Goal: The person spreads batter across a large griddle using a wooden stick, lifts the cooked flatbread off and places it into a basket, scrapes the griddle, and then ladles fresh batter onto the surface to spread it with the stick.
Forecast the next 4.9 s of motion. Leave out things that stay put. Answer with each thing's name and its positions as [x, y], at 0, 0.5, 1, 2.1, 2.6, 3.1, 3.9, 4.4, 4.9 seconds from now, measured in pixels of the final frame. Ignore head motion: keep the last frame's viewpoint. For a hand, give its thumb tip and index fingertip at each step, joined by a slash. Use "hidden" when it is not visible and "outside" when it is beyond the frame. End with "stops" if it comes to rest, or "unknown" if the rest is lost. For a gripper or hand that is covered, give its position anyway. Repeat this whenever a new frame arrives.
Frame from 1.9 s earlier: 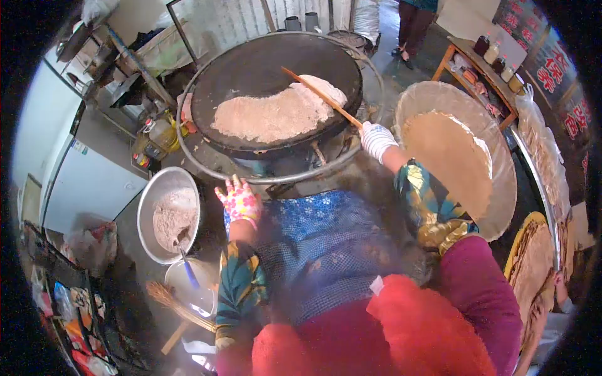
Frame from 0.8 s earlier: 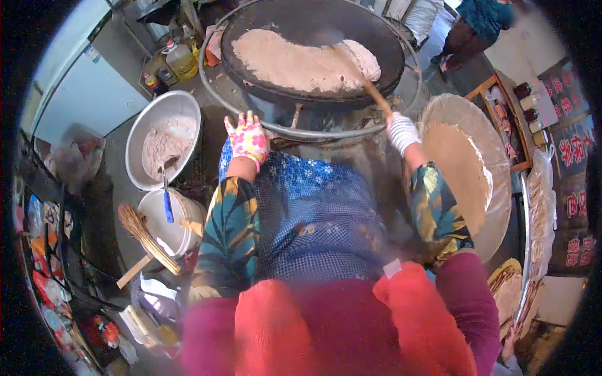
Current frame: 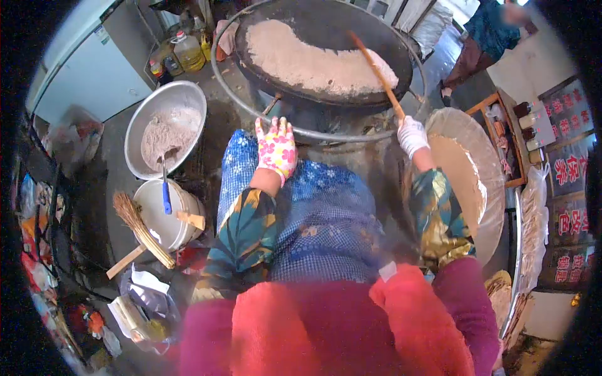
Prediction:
long wooden spreading stick: [377, 74] [375, 78] [349, 82] [380, 78] [381, 84] [384, 81] [380, 82] [353, 87] [379, 77]
large round rotating griddle with metal ring: [322, 51] [327, 47] [324, 48] [323, 50] [323, 52] [324, 51] [342, 44] [328, 48] [324, 49]
left hand: [292, 146]/[287, 124] [265, 130]/[256, 113] [313, 153]/[305, 128] [265, 129]/[256, 107] [292, 142]/[287, 122] [273, 131]/[267, 116] [315, 154]/[306, 128] [289, 143]/[281, 122] [269, 129]/[263, 112]
right hand: [400, 122]/[404, 127] [399, 124]/[405, 129] [391, 127]/[396, 131] [402, 127]/[407, 133] [403, 134]/[408, 141] [402, 127]/[407, 133] [398, 129]/[400, 135] [394, 132]/[399, 136] [401, 127]/[406, 131]

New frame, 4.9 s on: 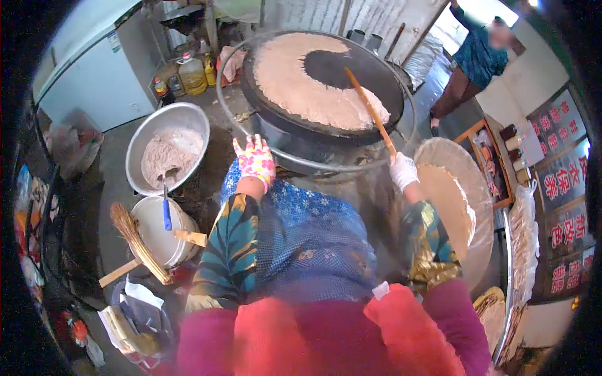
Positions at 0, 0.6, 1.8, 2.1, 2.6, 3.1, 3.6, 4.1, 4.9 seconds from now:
long wooden spreading stick: [372, 111] [379, 116] [371, 118] [376, 119] [367, 119] [381, 118] [369, 129] [349, 118] [377, 118]
large round rotating griddle with metal ring: [324, 85] [327, 83] [336, 81] [332, 81] [330, 82] [332, 83] [327, 81] stops
left hand: [271, 157]/[266, 141] [293, 173]/[292, 155] [301, 177]/[296, 156] [295, 175]/[288, 154] [283, 165]/[275, 147] [271, 158]/[261, 139] [304, 176]/[304, 158] [287, 170]/[281, 150] [309, 178]/[306, 157]
right hand: [391, 157]/[396, 161] [396, 158]/[397, 164] [389, 164]/[391, 170] [393, 164]/[396, 170] [394, 162]/[397, 168] [395, 163]/[399, 168] [386, 166]/[390, 172] [383, 165]/[388, 169] [393, 162]/[397, 165]

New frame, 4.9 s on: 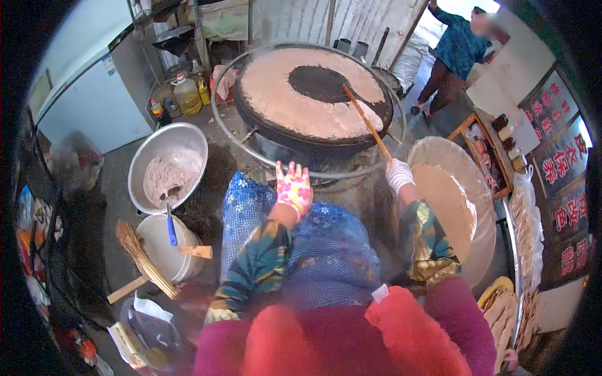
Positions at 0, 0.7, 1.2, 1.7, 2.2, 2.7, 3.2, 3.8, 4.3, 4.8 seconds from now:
long wooden spreading stick: [368, 123] [349, 132] [365, 123] [343, 136] [359, 170] [351, 133] [350, 127] [331, 133] [359, 131] [356, 121]
large round rotating griddle with metal ring: [313, 95] [318, 95] [318, 95] [324, 99] [328, 100] [330, 96] [323, 94] [315, 89] [322, 94] [322, 90]
left hand: [306, 186]/[302, 167] [278, 175]/[269, 159] [311, 190]/[306, 169] [282, 180]/[276, 164] [273, 180]/[268, 161] [311, 193]/[308, 171] [284, 186]/[280, 165] [258, 166]/[253, 151] [244, 162]/[241, 143] [275, 183]/[270, 161]
right hand: [387, 164]/[391, 167] [383, 169]/[388, 173] [385, 165]/[388, 170] [377, 175]/[380, 179] [396, 218]/[399, 220] [383, 177]/[387, 180] [386, 167]/[390, 169] [377, 168]/[383, 171] [380, 166]/[381, 171] [377, 157]/[379, 161]

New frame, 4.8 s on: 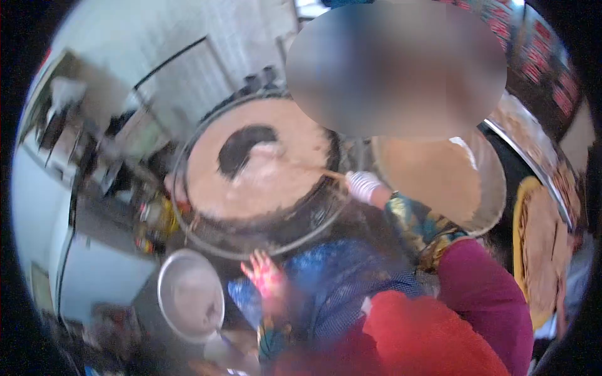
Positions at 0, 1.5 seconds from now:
long wooden spreading stick: [306, 167] [300, 155]
left hand: [279, 267]/[263, 253] [252, 264]/[239, 254]
right hand: [345, 186]/[350, 185] [344, 172]/[349, 171]

